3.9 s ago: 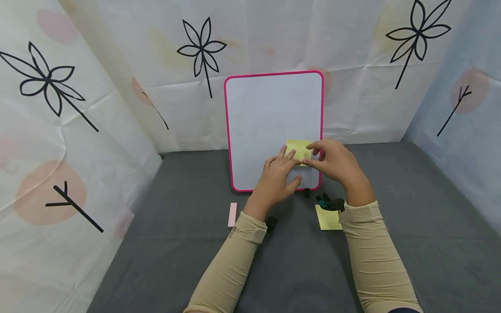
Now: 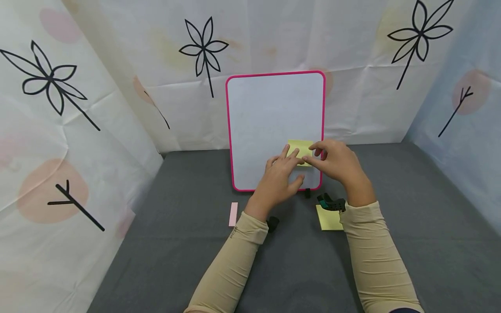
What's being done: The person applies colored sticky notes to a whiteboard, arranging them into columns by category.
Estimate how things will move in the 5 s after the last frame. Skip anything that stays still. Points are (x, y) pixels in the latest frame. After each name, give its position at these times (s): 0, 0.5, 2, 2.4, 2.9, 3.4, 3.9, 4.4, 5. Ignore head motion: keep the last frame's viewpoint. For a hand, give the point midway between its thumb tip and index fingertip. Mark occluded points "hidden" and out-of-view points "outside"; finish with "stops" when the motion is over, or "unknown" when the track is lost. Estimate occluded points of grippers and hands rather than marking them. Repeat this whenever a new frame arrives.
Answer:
left hand: (303, 170) (303, 169) (301, 171) (299, 172) (304, 175) (317, 198) (318, 212) (321, 220) (322, 221)
right hand: (307, 155) (307, 155) (307, 155) (308, 158) (321, 182) (328, 204) (329, 214) (329, 222) (332, 223)

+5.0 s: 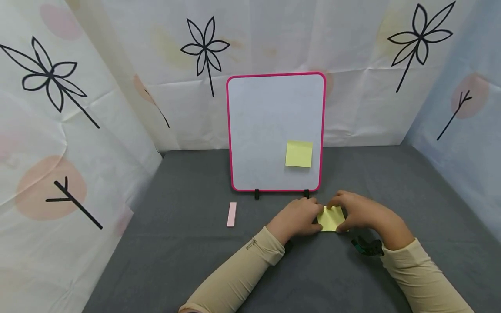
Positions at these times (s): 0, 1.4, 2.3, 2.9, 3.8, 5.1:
right hand: (331, 223) (327, 225) (326, 222) (326, 216) (327, 215) (329, 211)

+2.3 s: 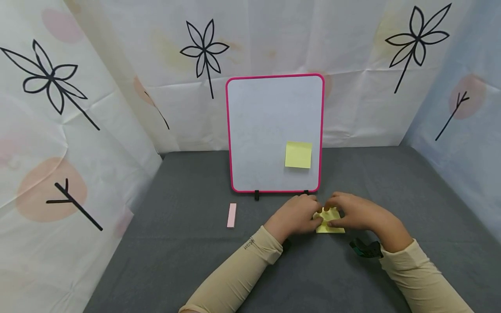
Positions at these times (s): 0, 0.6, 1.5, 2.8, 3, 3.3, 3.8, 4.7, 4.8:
yellow square sticky note: (329, 218) (328, 216) (330, 215) (331, 211) (331, 210) stops
left hand: (320, 218) (319, 213) (321, 223) (325, 228) (322, 229) stops
right hand: (325, 222) (326, 216) (327, 216) (328, 211) (329, 211) (329, 211) (330, 210) (331, 206) (331, 205)

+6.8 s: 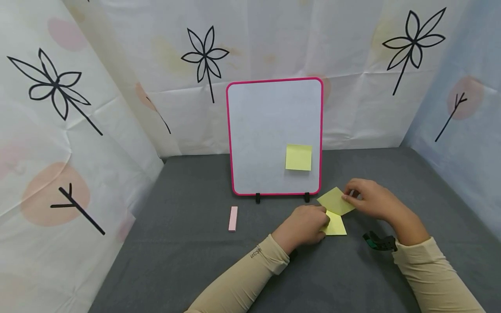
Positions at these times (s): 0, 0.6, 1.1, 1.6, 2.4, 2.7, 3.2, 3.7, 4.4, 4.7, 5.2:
yellow square sticky note: (337, 202) (339, 199) (341, 193) (340, 193) (331, 177) (321, 169) (299, 149) (296, 123) (299, 118) (302, 116) (299, 120)
left hand: (321, 233) (322, 233) (324, 234) (324, 235) (323, 221) (313, 209) (300, 193) (284, 181) (275, 175) stops
right hand: (343, 201) (346, 198) (347, 194) (347, 195) (341, 181) (331, 173) (315, 152) (309, 128) (310, 123) (311, 122) (306, 127)

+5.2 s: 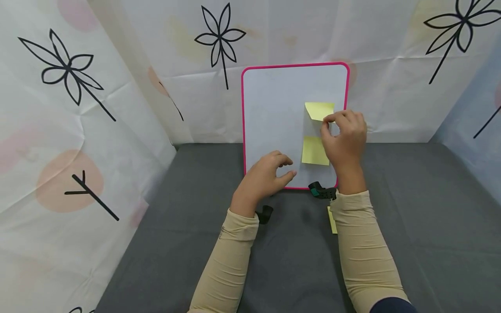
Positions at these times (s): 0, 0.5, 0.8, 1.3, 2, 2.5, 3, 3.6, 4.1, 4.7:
left hand: (292, 171) (292, 172) (292, 172) (294, 172) (305, 159) (304, 131) (306, 118) (307, 121) (308, 121) (305, 124)
right hand: (328, 119) (332, 114) (332, 114) (329, 119) (325, 127) (324, 118) (323, 116) (326, 118) (343, 116) (338, 117)

